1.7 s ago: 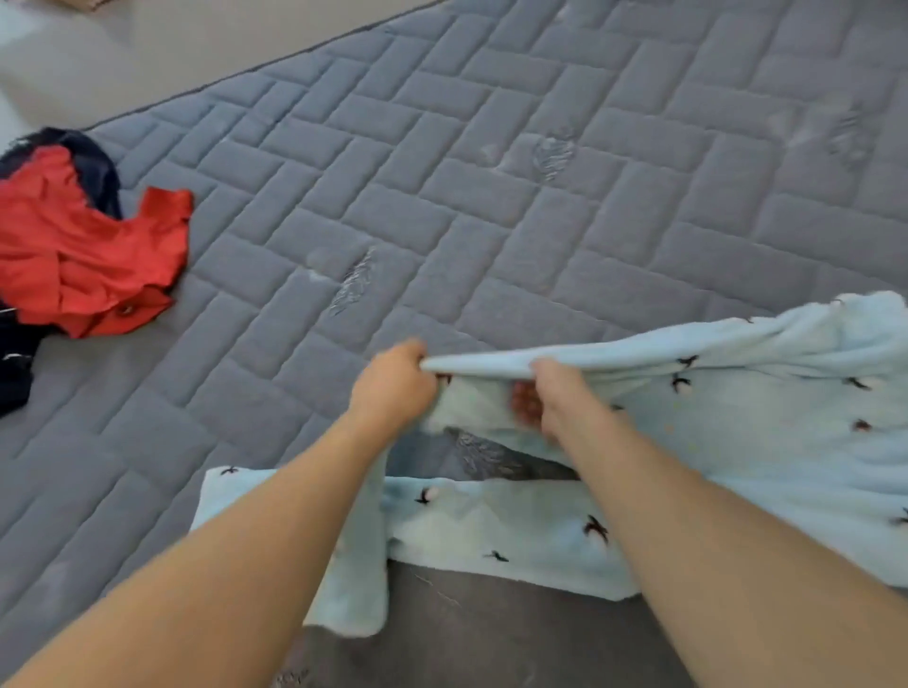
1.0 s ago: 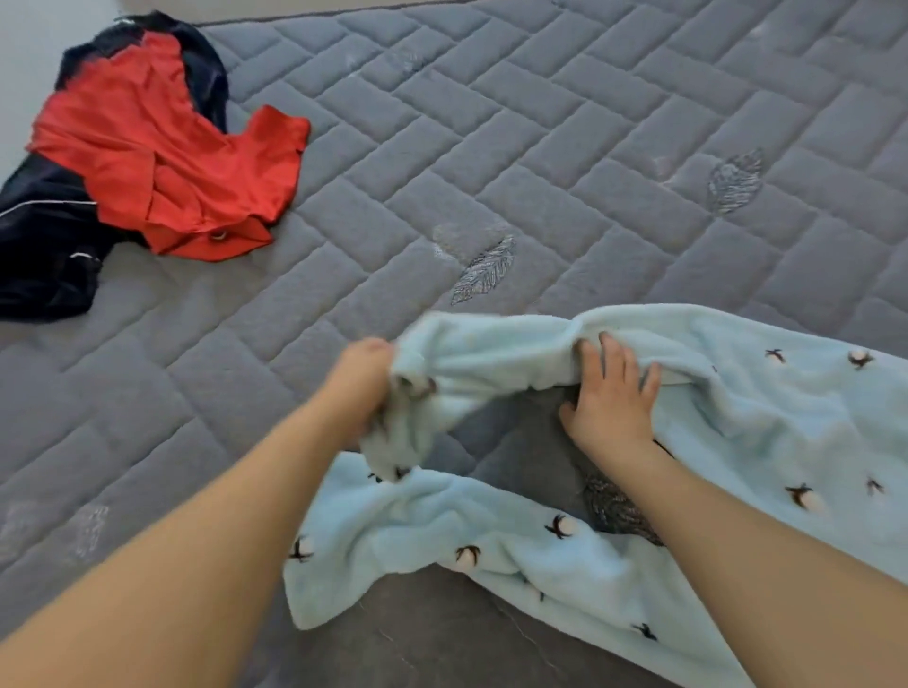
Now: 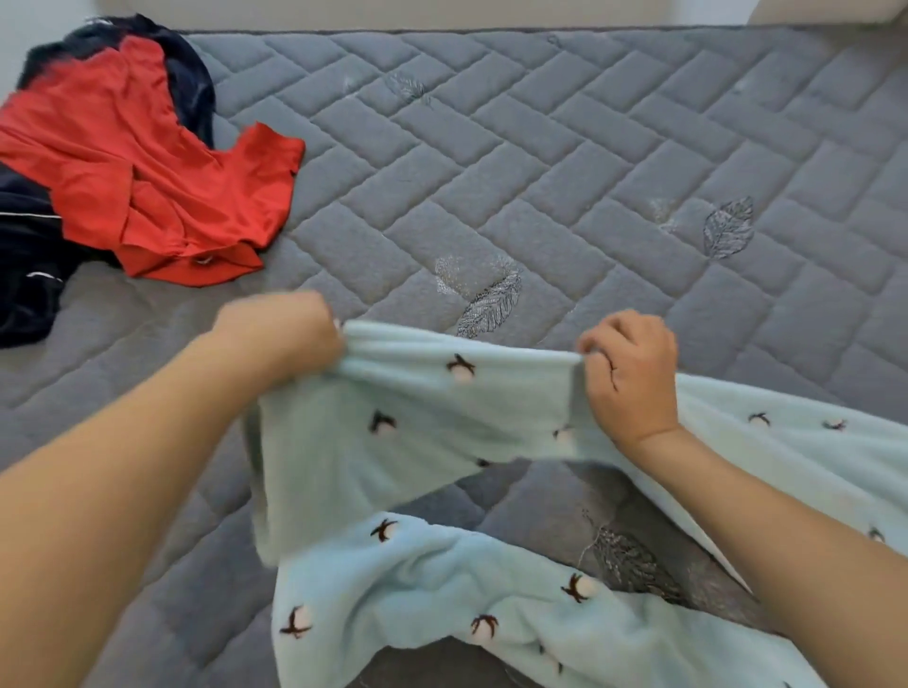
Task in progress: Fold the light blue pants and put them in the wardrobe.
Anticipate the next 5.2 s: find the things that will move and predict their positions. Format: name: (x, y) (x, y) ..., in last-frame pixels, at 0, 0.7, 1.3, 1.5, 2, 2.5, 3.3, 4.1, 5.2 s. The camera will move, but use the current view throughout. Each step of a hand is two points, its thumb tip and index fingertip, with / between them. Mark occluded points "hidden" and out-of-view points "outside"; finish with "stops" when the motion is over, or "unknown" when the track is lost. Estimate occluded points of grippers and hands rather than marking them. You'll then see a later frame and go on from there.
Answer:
light blue patterned pants: (780, 454) (701, 457) (696, 513) (612, 465) (740, 432) (732, 421) (797, 475) (830, 516) outside
left hand: (319, 324)/(318, 331) (427, 467)/(414, 371) (543, 401)/(536, 376) (780, 430)/(762, 386) (840, 381)/(812, 341) (802, 403)/(770, 360) outside outside outside
right hand: (600, 345)/(584, 350) (548, 418)/(562, 377) (825, 404)/(836, 385) outside outside (906, 435)/outside outside outside outside

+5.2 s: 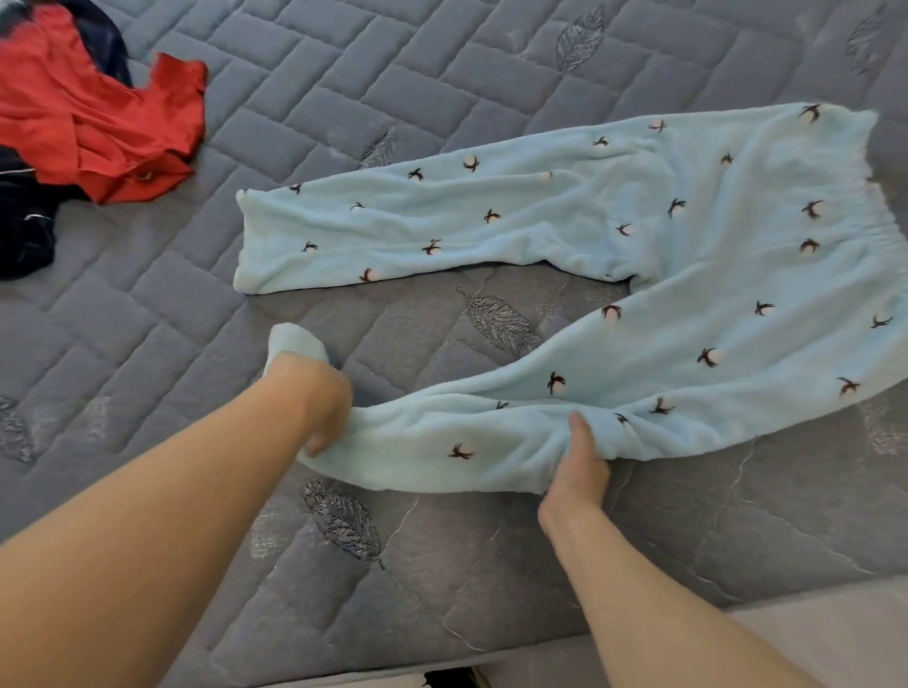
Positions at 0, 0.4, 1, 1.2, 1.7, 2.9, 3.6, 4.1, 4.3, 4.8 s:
light blue patterned pants: (610, 340) (561, 351) (537, 358) (551, 346) (474, 204) (521, 208) (548, 189) (560, 173) (578, 173) (577, 174)
left hand: (323, 442)/(322, 421) (297, 436)/(279, 421) (251, 465)/(256, 435) (347, 567)/(353, 490) (204, 264)/(211, 267) (338, 212)/(331, 179) (658, 196)/(645, 194) (649, 123)/(626, 128) (641, 142)/(618, 134) (650, 141)/(621, 136)
right hand: (570, 408)/(568, 419) (392, 446)/(381, 445) (400, 503)/(416, 519) (477, 465)/(491, 480) (512, 225)/(489, 239) (422, 222)/(434, 193) (879, 276)/(882, 247) (788, 134)/(800, 117) (767, 133)/(784, 127) (766, 125)/(790, 116)

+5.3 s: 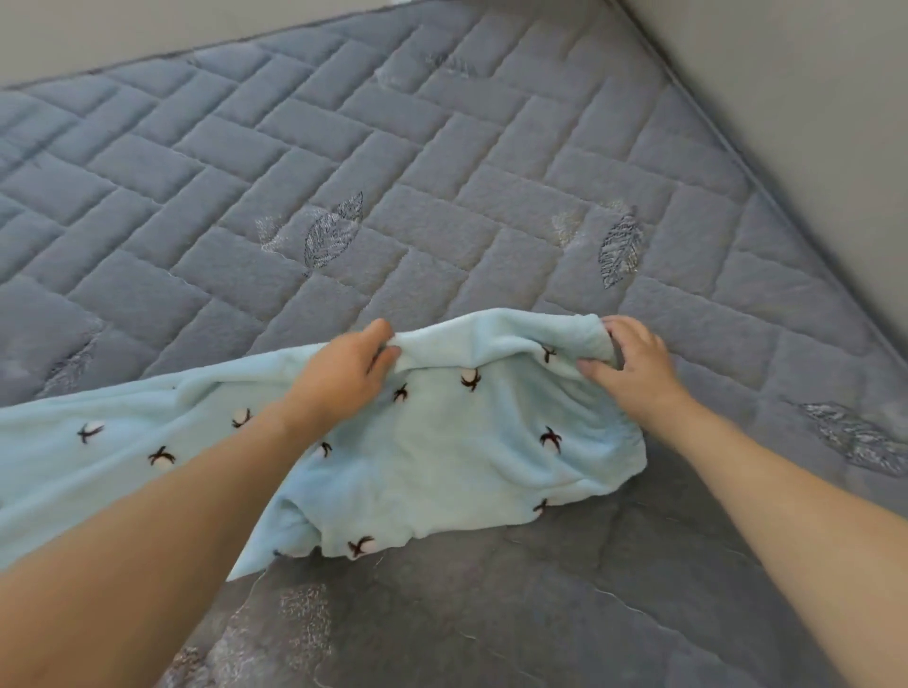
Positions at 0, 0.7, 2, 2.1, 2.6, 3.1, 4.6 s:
light blue patterned pants: (227, 426) (259, 413) (170, 476) (150, 483) (127, 482) (124, 506) (473, 435)
left hand: (394, 341)/(381, 353) (412, 325)/(395, 328) outside outside outside outside (316, 455)/(282, 458)
right hand: (576, 363)/(588, 337) (581, 406)/(581, 415) outside/(56, 445) (19, 506)/(70, 448) (43, 501)/(83, 445) outside/(48, 440) (440, 473)/(458, 526)

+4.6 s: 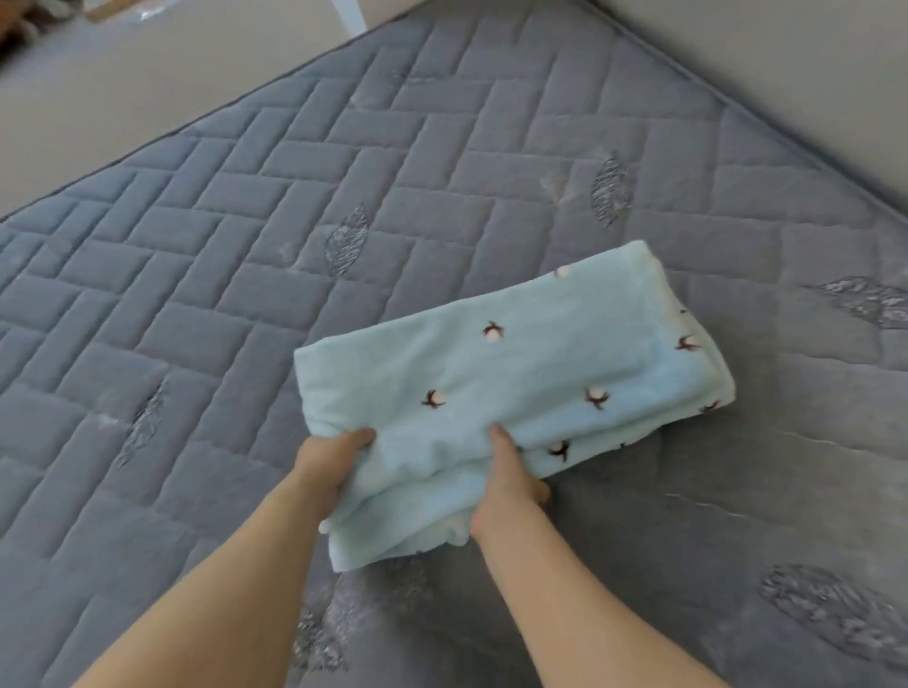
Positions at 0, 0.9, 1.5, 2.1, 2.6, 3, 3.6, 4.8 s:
light blue patterned pants: (511, 383) (540, 399) (464, 561) (511, 520) (523, 530) (514, 572) hidden hidden
left hand: (376, 429)/(346, 443) (339, 458)/(378, 398) (286, 651)/(295, 625) (455, 451)/(476, 370) (468, 438)/(486, 396) (456, 512)/(458, 468) unknown
right hand: (489, 416)/(517, 469) (380, 569)/(434, 487) outside (569, 484)/(578, 401) (569, 475)/(574, 419) (545, 529)/(538, 483) unknown

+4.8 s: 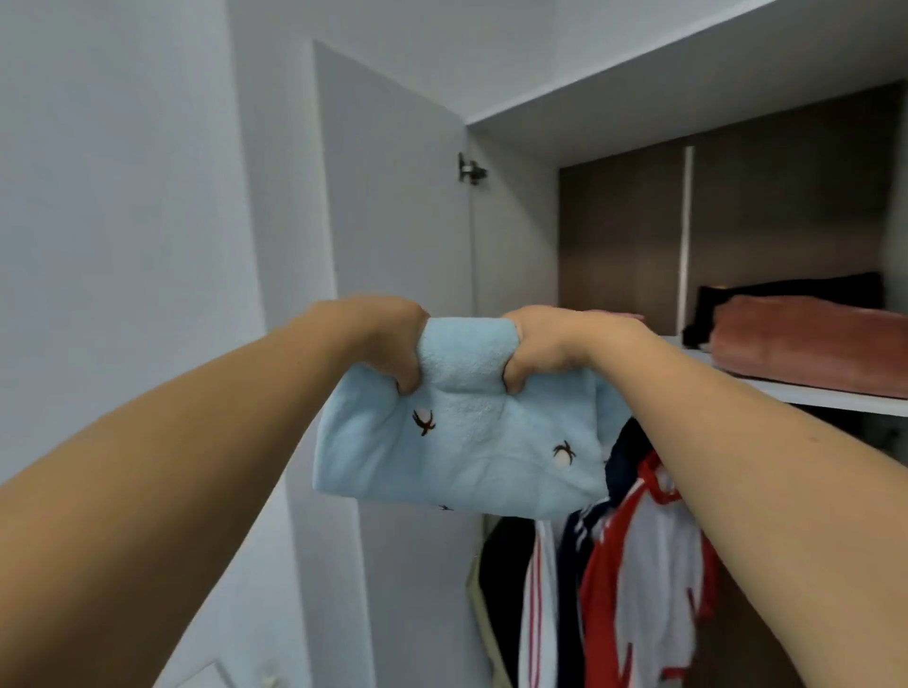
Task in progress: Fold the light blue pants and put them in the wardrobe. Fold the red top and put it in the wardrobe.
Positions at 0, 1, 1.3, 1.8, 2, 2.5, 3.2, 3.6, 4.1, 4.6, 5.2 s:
light blue patterned pants: (468, 423) (553, 256) (545, 297) (548, 328) (554, 332) (555, 328) (528, 317) (528, 317) (528, 317) hidden hidden
left hand: (412, 395)/(419, 358) (515, 251)/(520, 239) (514, 306)/(523, 283) (535, 300)/(536, 295) (542, 315)/(547, 306) (541, 311)/(547, 305) (631, 277)/(639, 255) (731, 220)/(743, 159) (853, 226)/(875, 136) unknown
right hand: (505, 391)/(490, 363) (586, 256)/(582, 237) (572, 307)/(561, 292) (562, 289)/(564, 283) (563, 322)/(568, 310) (569, 312)/(577, 304) (695, 290)/(729, 260) (829, 226)/outside outside unknown

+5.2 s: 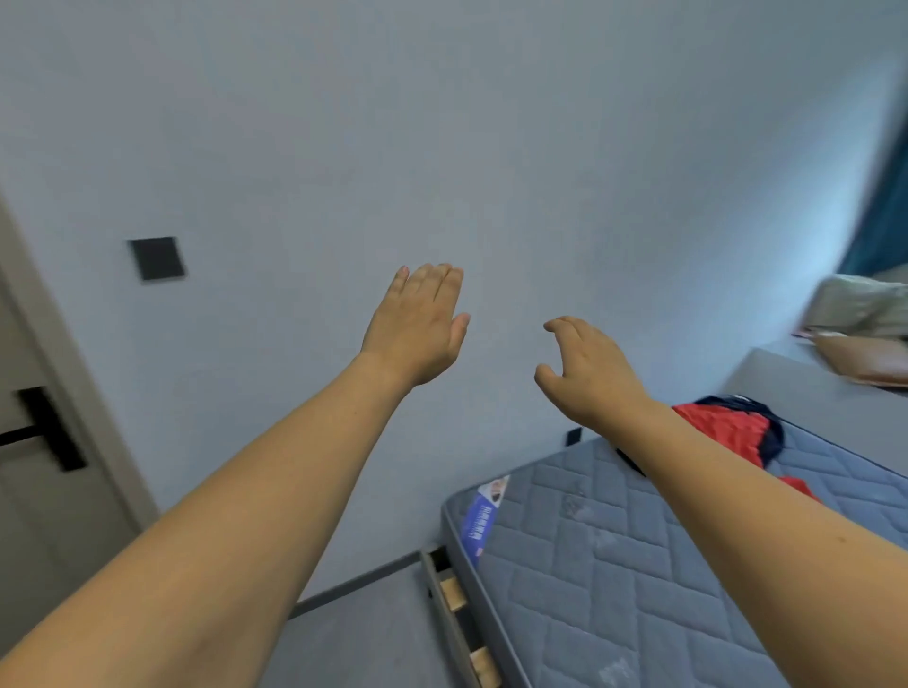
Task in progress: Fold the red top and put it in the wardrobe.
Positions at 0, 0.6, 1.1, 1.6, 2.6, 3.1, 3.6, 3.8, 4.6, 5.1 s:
red collared top: (726, 430) (726, 430) (726, 430) (726, 430) (707, 485) (743, 567) (812, 631) (793, 628) (822, 560) (810, 426)
left hand: (462, 313)/(452, 265) (636, 375)/(641, 350) (656, 471)/(663, 454) (721, 514)/(728, 500) (681, 535)/(683, 533) (706, 679)/(703, 680) (739, 680)/(750, 676) (723, 681)/(735, 653) (837, 621)/(811, 609) (798, 367)/(800, 377)
right hand: (543, 360)/(551, 320) (721, 430)/(736, 415) (705, 500)/(717, 486) (745, 528)/(770, 525) (730, 541)/(732, 538) (775, 684)/(773, 683) outside outside outside outside

